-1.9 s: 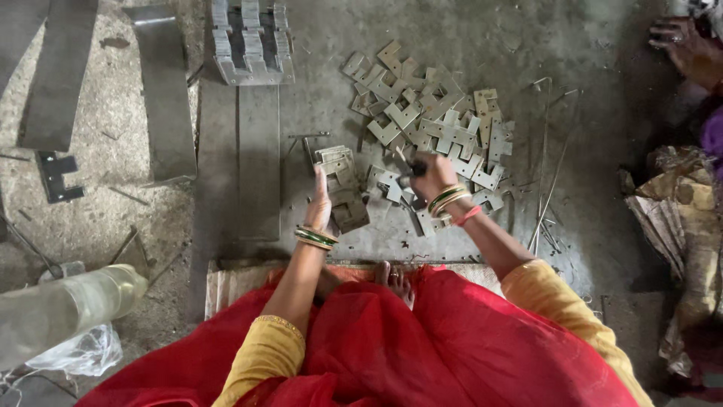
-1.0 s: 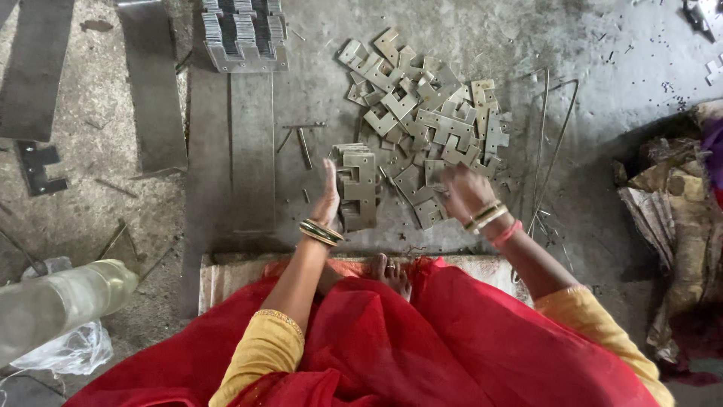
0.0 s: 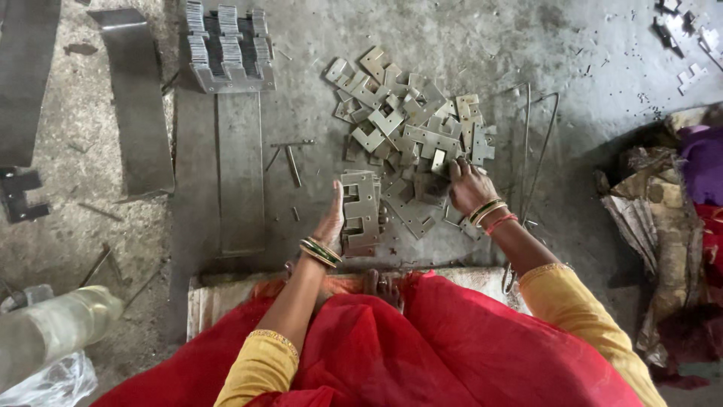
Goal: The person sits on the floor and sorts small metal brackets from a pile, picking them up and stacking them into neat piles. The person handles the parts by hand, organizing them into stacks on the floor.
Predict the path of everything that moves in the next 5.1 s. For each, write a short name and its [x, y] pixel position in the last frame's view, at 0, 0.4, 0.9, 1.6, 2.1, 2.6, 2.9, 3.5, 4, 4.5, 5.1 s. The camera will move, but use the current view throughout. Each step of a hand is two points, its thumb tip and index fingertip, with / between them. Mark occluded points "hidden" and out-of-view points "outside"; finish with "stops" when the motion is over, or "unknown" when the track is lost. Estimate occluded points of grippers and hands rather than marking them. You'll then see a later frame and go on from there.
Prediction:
stack of notched metal brackets: [360, 213] [361, 208] [354, 204] [359, 203] [356, 204] [364, 200] [358, 203] [343, 191] [344, 195] [336, 189] [337, 191]
notched metal bracket: [430, 187] [363, 205] hidden hidden hidden hidden hidden hidden hidden hidden hidden
left hand: [332, 182]/[365, 190] [326, 182]/[369, 191] [324, 180]/[370, 189] [339, 179]/[370, 189] [333, 179]/[362, 187] [333, 169]/[360, 172] [330, 170]/[353, 174] [320, 167]/[352, 177] [337, 183]/[343, 178] [328, 174]/[337, 173] [325, 172]/[340, 164]
right hand: [455, 184]/[455, 159] [428, 173]/[421, 151] [438, 162]/[436, 148] [434, 193]/[436, 179] [442, 172]/[449, 154] [476, 190]/[498, 184] [486, 203]/[505, 194] [474, 144]/[482, 140] [501, 142]/[509, 134] [411, 197]/[418, 178] [419, 199]/[423, 183]

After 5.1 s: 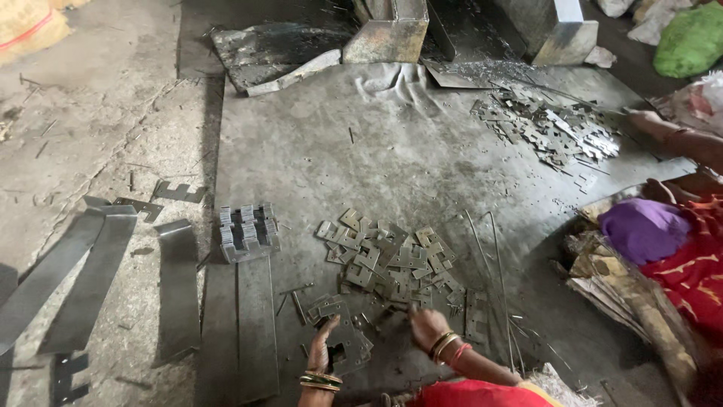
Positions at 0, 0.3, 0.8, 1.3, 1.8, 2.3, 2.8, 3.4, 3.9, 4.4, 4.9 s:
notched metal bracket: hidden [408, 255] [407, 254] [391, 248] [355, 310] [343, 348] hidden hidden hidden hidden hidden
left hand: [327, 321]/[339, 312] [335, 319]/[345, 315] [331, 316]/[341, 316] [336, 323]/[341, 320] [326, 320]/[346, 321] [322, 316]/[350, 323] [324, 316]/[346, 316] [330, 327]/[340, 325] [324, 334]/[339, 328] [342, 325]/[350, 322] [337, 326]/[341, 325]
right hand: [413, 324]/[413, 310] [403, 298]/[400, 290] [397, 283]/[394, 279] [407, 265]/[402, 259] [368, 321]/[354, 312] [385, 363]/[377, 328] [424, 349]/[429, 316] [454, 313]/[459, 292] [428, 267]/[438, 250] [427, 264]/[432, 250] [422, 262]/[429, 243]

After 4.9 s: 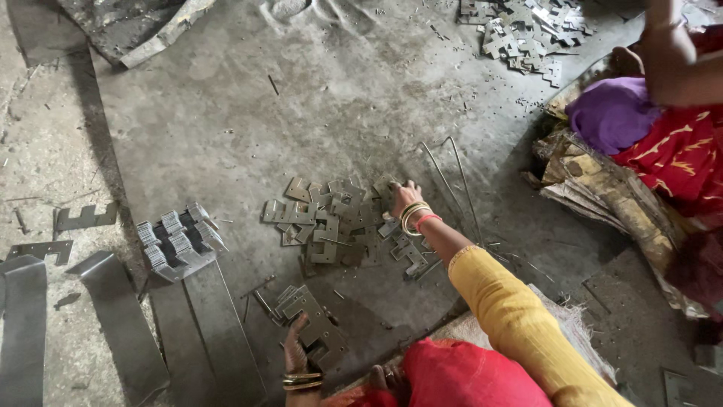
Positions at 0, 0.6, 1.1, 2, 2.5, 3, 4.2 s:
stack of notched metal brackets: [313, 324] [306, 330] [312, 328] [312, 338] [297, 336] [300, 337] [312, 336]
brass-tinted notched metal bracket: [389, 193] [398, 201] [381, 208] hidden hidden hidden hidden
notched metal bracket: hidden hidden hidden hidden [365, 255] [334, 250] hidden
left hand: [302, 315]/[309, 309] [294, 323]/[303, 314] [301, 321]/[313, 311] [272, 330]/[283, 315] [251, 335]/[292, 314] [268, 329]/[305, 311] [288, 326]/[313, 319]
right hand: [390, 213]/[394, 189] [398, 201]/[399, 198] [391, 217]/[382, 205] [357, 234]/[344, 217] [369, 254]/[369, 244] [355, 259]/[359, 245] [367, 243]/[349, 228]

